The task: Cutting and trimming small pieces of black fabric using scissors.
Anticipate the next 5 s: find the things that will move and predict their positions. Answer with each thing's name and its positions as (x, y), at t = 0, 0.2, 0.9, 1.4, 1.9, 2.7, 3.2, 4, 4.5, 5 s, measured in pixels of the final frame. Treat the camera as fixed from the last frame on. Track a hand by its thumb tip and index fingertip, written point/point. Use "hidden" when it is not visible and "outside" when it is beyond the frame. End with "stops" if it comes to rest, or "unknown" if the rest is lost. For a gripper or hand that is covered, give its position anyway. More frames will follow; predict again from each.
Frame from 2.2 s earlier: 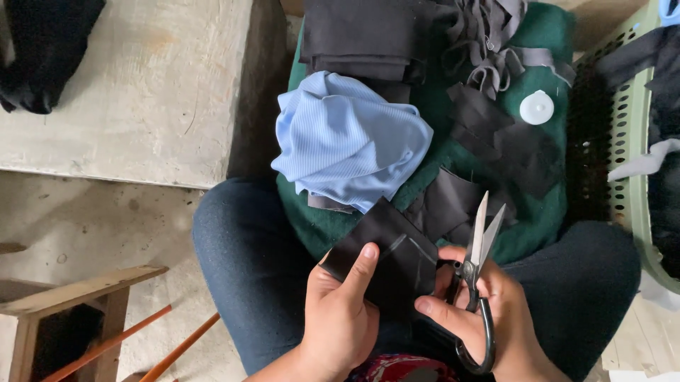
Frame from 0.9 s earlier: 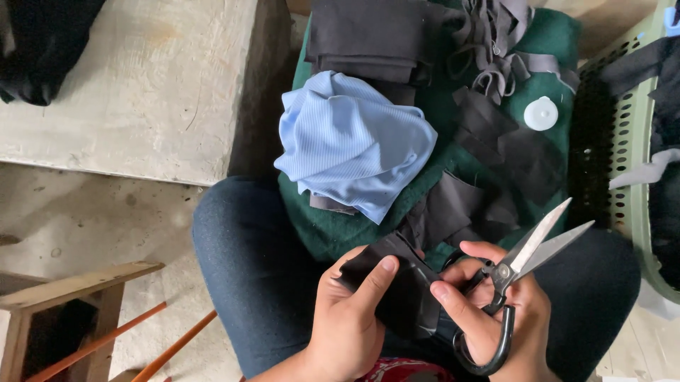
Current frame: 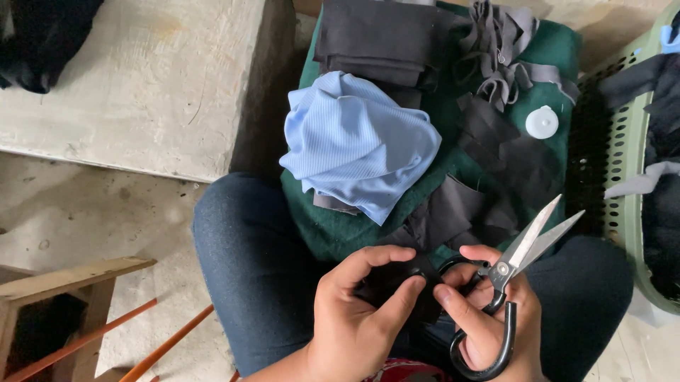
black-handled scissors: (501, 272) (503, 273) (519, 291) (518, 285) (521, 283) (473, 332) (471, 330) stops
right hand: (443, 290)/(463, 252) (445, 292)/(464, 254) (447, 304)/(474, 262) (450, 300)/(475, 258) (453, 297)/(478, 257) (462, 329)/(445, 323) (448, 320)/(440, 316) (466, 353)/(442, 317) (458, 357)/(441, 319) (473, 367)/(442, 318)

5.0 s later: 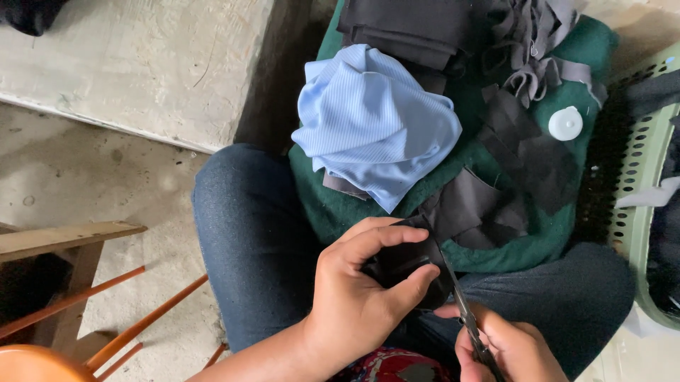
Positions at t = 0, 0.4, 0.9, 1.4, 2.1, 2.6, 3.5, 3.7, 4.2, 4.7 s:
black-handled scissors: (470, 322) (469, 321) (468, 321) (467, 319) (466, 318) (469, 332) (462, 311) stops
left hand: (436, 268)/(423, 235) (431, 266)/(420, 236) (432, 265)/(420, 235) (432, 264)/(421, 234) (434, 267)/(422, 236) (438, 282)/(427, 245) (436, 275)/(428, 240) stops
right hand: (466, 361)/(440, 311) (458, 356)/(440, 316) (453, 361)/(441, 319) (447, 354)/(439, 319) (464, 317)/(437, 318) (459, 338)/(441, 329) (448, 333)/(437, 326) (450, 340)/(440, 333) (456, 354)/(437, 307) (438, 354)/(439, 312)

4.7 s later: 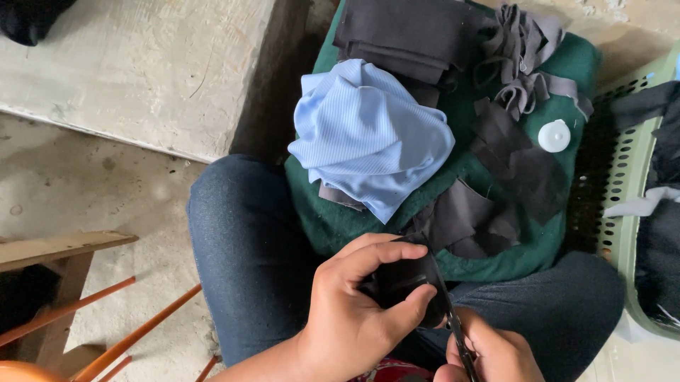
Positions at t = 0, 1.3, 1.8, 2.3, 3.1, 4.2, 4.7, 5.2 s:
black-handled scissors: (455, 325) (458, 322) (457, 325) (457, 325) (457, 324) (515, 312) (489, 307) (499, 292)
chalk-marked black fabric piece: (406, 280) (411, 289) (409, 290) (410, 289) (410, 291) (412, 292) (400, 283) (401, 277)
left hand: (431, 286)/(420, 251) (437, 300)/(428, 263) (436, 300)/(428, 264) (436, 298)/(428, 262) (436, 301)/(431, 266) (437, 303)/(428, 265) (427, 289)/(413, 261) (416, 287)/(407, 269)
right hand: (434, 365)/(434, 322) (428, 346)/(435, 314) (430, 351)/(432, 304) (431, 359)/(436, 315) (427, 347)/(435, 312) (462, 328)/(473, 286) (426, 323)/(449, 280) (437, 300)/(460, 273)

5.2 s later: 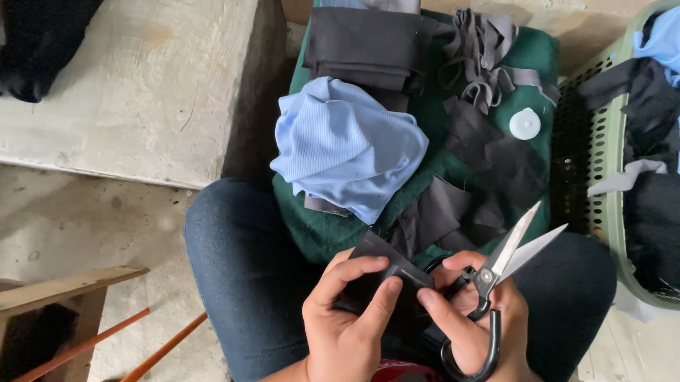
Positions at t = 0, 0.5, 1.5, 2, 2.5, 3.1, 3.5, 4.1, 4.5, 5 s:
black-handled scissors: (486, 279) (479, 260) (487, 287) (464, 318) (455, 326) (479, 293) (484, 300) (494, 267) (488, 246) (463, 305)
chalk-marked black fabric piece: (387, 275) (396, 287) (385, 283) (384, 275) (380, 282) (381, 280) (384, 281) (394, 286) (400, 289) (380, 277)
left hand: (395, 280)/(385, 265) (407, 299)/(412, 284) (403, 285)/(381, 258) (407, 283)/(385, 251) (401, 287)/(383, 252) (405, 282)/(380, 248) (405, 285)/(379, 243) (418, 299)/(390, 248) (423, 308)/(398, 254) (403, 289)/(377, 234)
right hand: (428, 294)/(447, 266) (430, 290)/(439, 259) (428, 308)/(447, 272) (454, 294)/(450, 343) (438, 315)/(434, 335) (420, 317)/(438, 275) (423, 321)/(442, 280) (433, 287)/(453, 251) (435, 270)/(448, 234) (455, 316)/(432, 290)

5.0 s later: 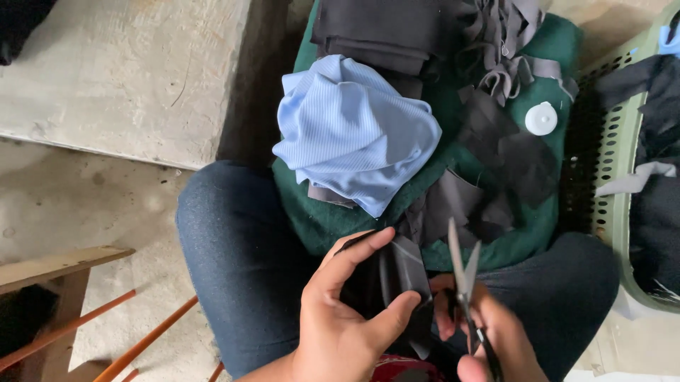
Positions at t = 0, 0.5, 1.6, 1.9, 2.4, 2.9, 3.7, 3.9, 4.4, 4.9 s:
black-handled scissors: (466, 302) (447, 328) (443, 320) (441, 318) (439, 316) (488, 269) (496, 278) (499, 284) (500, 288) (507, 274)
chalk-marked black fabric piece: (393, 278) (391, 275) (387, 274) (385, 273) (384, 273) (398, 282) (392, 289) (394, 288) (396, 295) (400, 297)
left hand: (417, 292)/(391, 231) (414, 286)/(384, 230) (412, 285)/(382, 225) (411, 286)/(381, 226) (409, 283)/(378, 225) (424, 305)/(395, 244) (422, 291)/(408, 267) (424, 291)/(409, 264) (410, 286)/(400, 264) (423, 299)/(415, 281)
right hand: (459, 314)/(434, 286) (433, 301)/(428, 340) (424, 337)/(422, 334) (428, 352)/(425, 309) (419, 357)/(421, 319) (434, 293)/(446, 250) (438, 304)/(453, 259) (438, 306)/(454, 262) (433, 307)/(450, 265) (434, 291)/(457, 247)

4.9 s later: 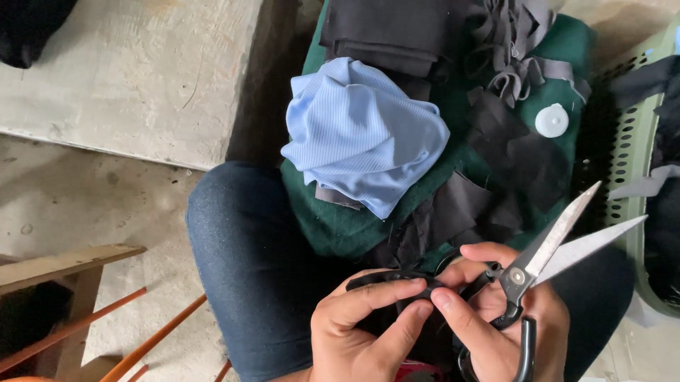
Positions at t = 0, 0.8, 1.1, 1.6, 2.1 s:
black-handled scissors: (515, 279) (469, 315) (460, 332) (455, 328) (453, 325)
chalk-marked black fabric piece: (406, 300) (399, 283) (401, 284) (395, 281) (392, 281)
left hand: (429, 303)/(421, 285) (414, 280)/(402, 253) (426, 288)/(406, 256) (418, 282)/(400, 250) (416, 280)/(400, 248)
right hand: (441, 294)/(465, 251) (484, 361)/(434, 297) (452, 299)/(449, 352) (436, 345)/(429, 339) (435, 350)/(428, 338)

